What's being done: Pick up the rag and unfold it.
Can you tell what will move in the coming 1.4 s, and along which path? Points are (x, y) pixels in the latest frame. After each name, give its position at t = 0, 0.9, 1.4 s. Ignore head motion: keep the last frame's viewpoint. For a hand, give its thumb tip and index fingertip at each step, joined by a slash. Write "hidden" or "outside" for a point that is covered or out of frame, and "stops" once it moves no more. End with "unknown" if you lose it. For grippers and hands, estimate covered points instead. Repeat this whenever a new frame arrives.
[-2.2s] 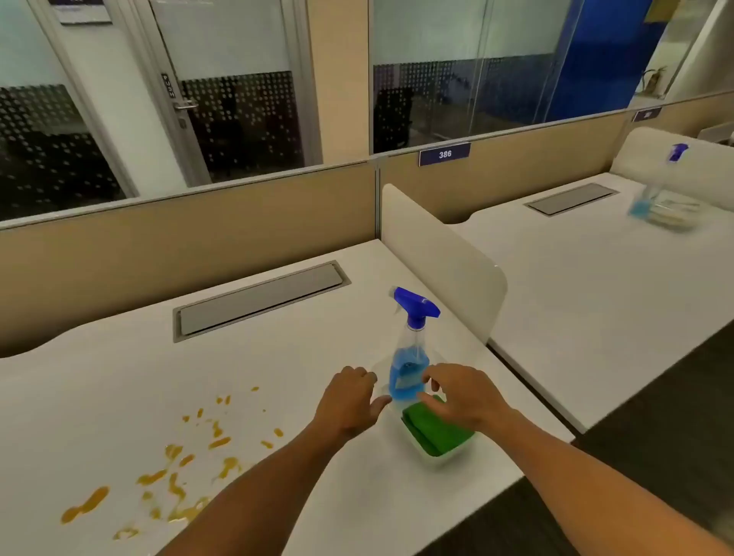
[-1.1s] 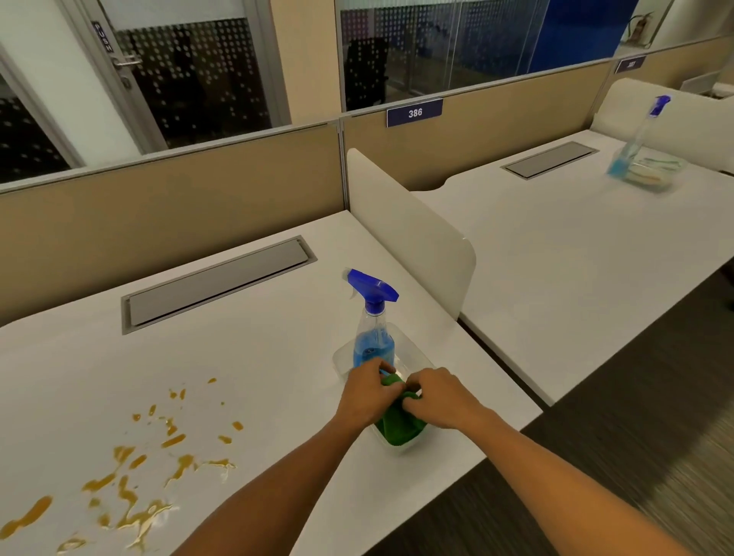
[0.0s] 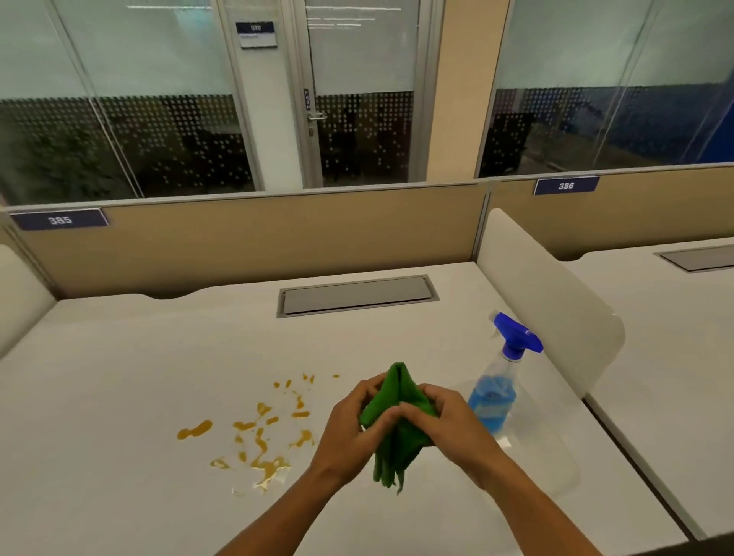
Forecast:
green cloth rag: (397, 422) (294, 432) (248, 448)
left hand: (404, 406)/(401, 380) (234, 335)/(269, 372) (222, 345)/(245, 371)
right hand: (398, 397)/(395, 395) (303, 358)/(324, 341) (331, 377)/(349, 353)

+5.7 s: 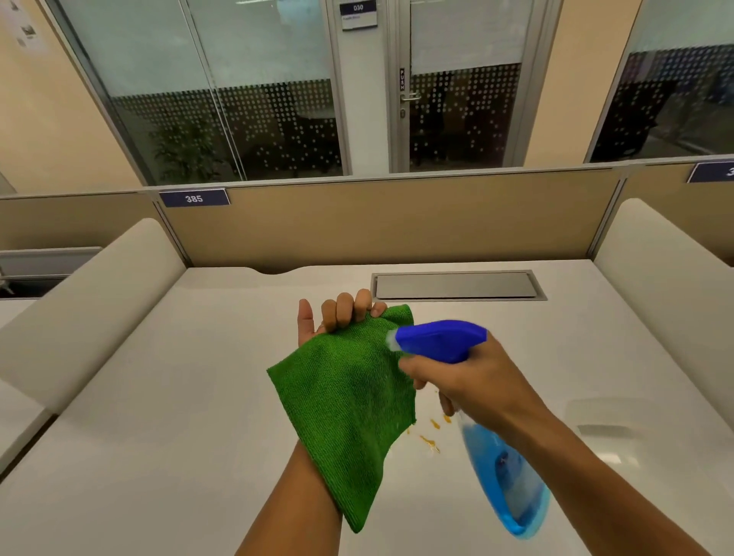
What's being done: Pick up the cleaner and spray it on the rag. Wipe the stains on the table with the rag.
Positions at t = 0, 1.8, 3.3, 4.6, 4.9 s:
green cloth rag: hidden (356, 413) (339, 410) (433, 448) (430, 430)
spray bottle of blue cleaner: (487, 436) (535, 359) (540, 372) stops
right hand: (406, 360)/(411, 357) (522, 303)/(526, 309) (339, 434)/(344, 390) (402, 440)/(431, 414) (395, 422)/(427, 394)

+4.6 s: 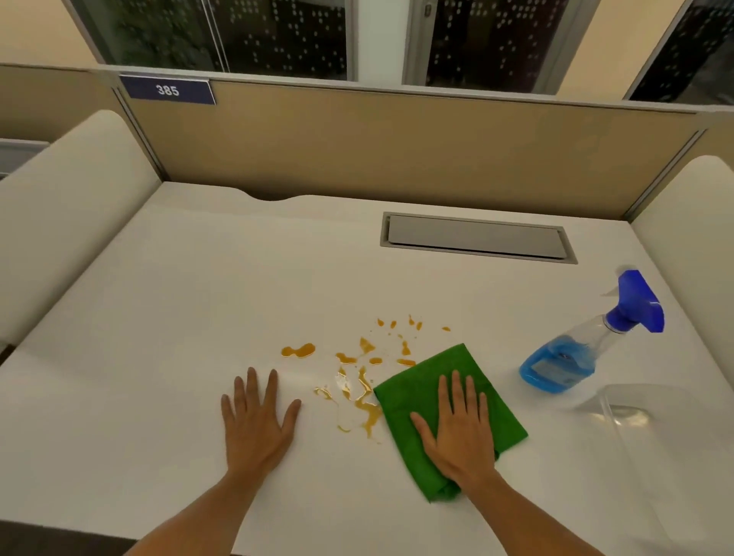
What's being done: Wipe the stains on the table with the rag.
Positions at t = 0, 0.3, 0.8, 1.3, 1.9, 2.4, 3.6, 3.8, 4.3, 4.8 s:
green cloth rag: (447, 417) (444, 398) (428, 363) (348, 347) (355, 400) (430, 403) (315, 392) (345, 447) (453, 399) (335, 291)
left hand: (293, 400)/(269, 373) (293, 400)/(270, 374) (293, 399)/(269, 372) (293, 400)/(264, 372) (248, 402)/(235, 378) (240, 402)/(223, 378) (232, 404)/(216, 378) (234, 403)/(216, 378) (251, 399)/(219, 376) (252, 400)/(220, 377)
right hand: (415, 408)/(446, 380) (408, 386)/(443, 358) (389, 351)/(420, 326) (310, 352)/(328, 315) (321, 433)/(312, 384) (386, 412)/(400, 368) (273, 435)/(276, 381) (304, 490)/(303, 426) (406, 392)/(428, 356) (290, 299)/(313, 271)

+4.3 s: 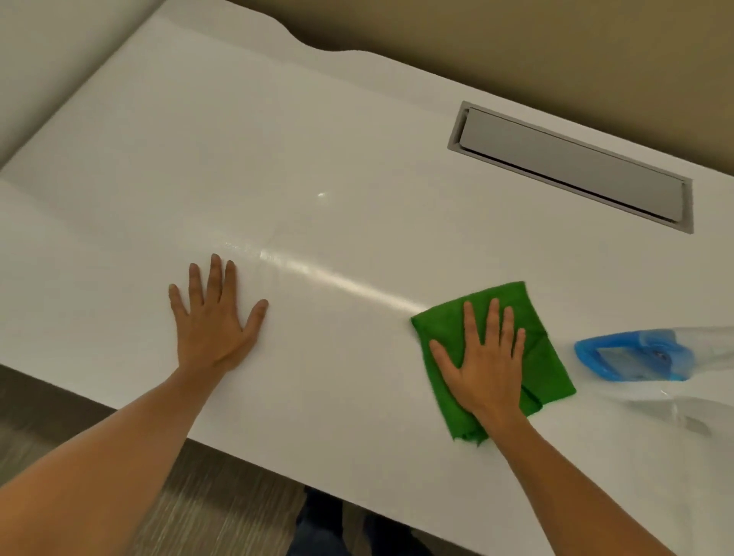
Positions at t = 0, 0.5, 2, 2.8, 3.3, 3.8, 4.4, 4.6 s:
green cloth rag: (491, 360) (380, 196) (272, 213) (412, 356) (425, 431) (485, 287) (350, 327) (370, 366)
right hand: (438, 338)/(473, 304) (324, 192)/(357, 163) (218, 224)/(244, 184) (346, 357)/(378, 310) (373, 443)/(392, 380) (432, 267)/(462, 240) (287, 321)/(331, 276) (315, 353)/(357, 306)

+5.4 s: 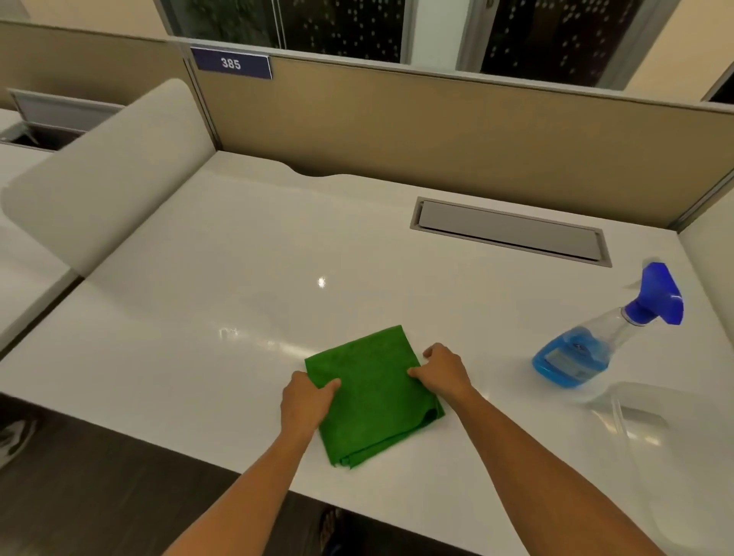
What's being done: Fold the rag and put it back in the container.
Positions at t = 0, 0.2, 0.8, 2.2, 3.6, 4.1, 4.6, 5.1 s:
green cloth rag: (373, 394) (385, 401) (462, 378) (528, 353) outside outside outside outside
left hand: (339, 380)/(322, 385) (345, 390)/(338, 387) (378, 347)/(392, 325) (472, 299)/(451, 275) (691, 490)/(666, 446) (643, 487)/(625, 466) (658, 483)/(610, 418) (619, 463)/(600, 431)
right hand: (408, 373)/(425, 360) (418, 381)/(419, 386) (485, 352)/(487, 335) (495, 317)/(512, 275) (721, 496)/outside (698, 504)/(697, 506) (701, 447)/(707, 437) (588, 335)/(613, 313)

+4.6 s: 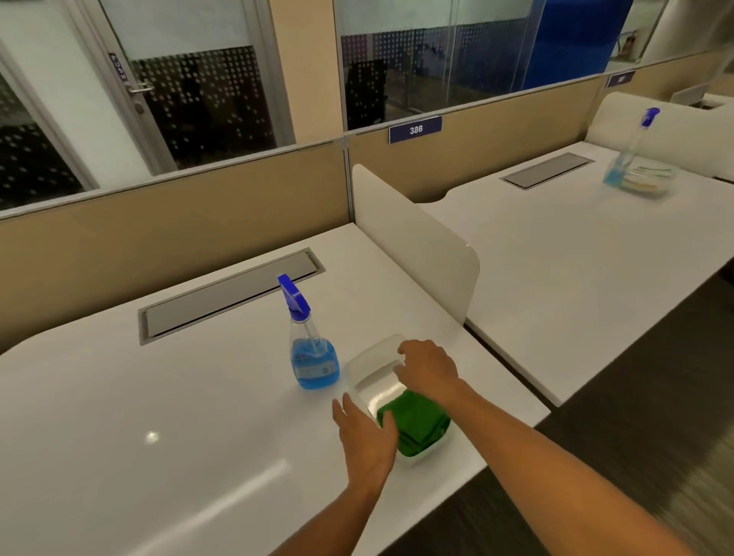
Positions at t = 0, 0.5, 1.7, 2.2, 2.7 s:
spray bottle of blue cleaner: (310, 339) (307, 339) (380, 324) (378, 332) (375, 334)
left hand: (388, 409)/(347, 388) (371, 413)/(356, 399) (372, 403)/(356, 398) (373, 399)/(356, 394) (337, 387)/(320, 392)
right hand: (394, 364)/(400, 352) (290, 345)/(302, 316) (375, 329)/(373, 311) (373, 338)/(372, 316) (369, 355)/(386, 362)

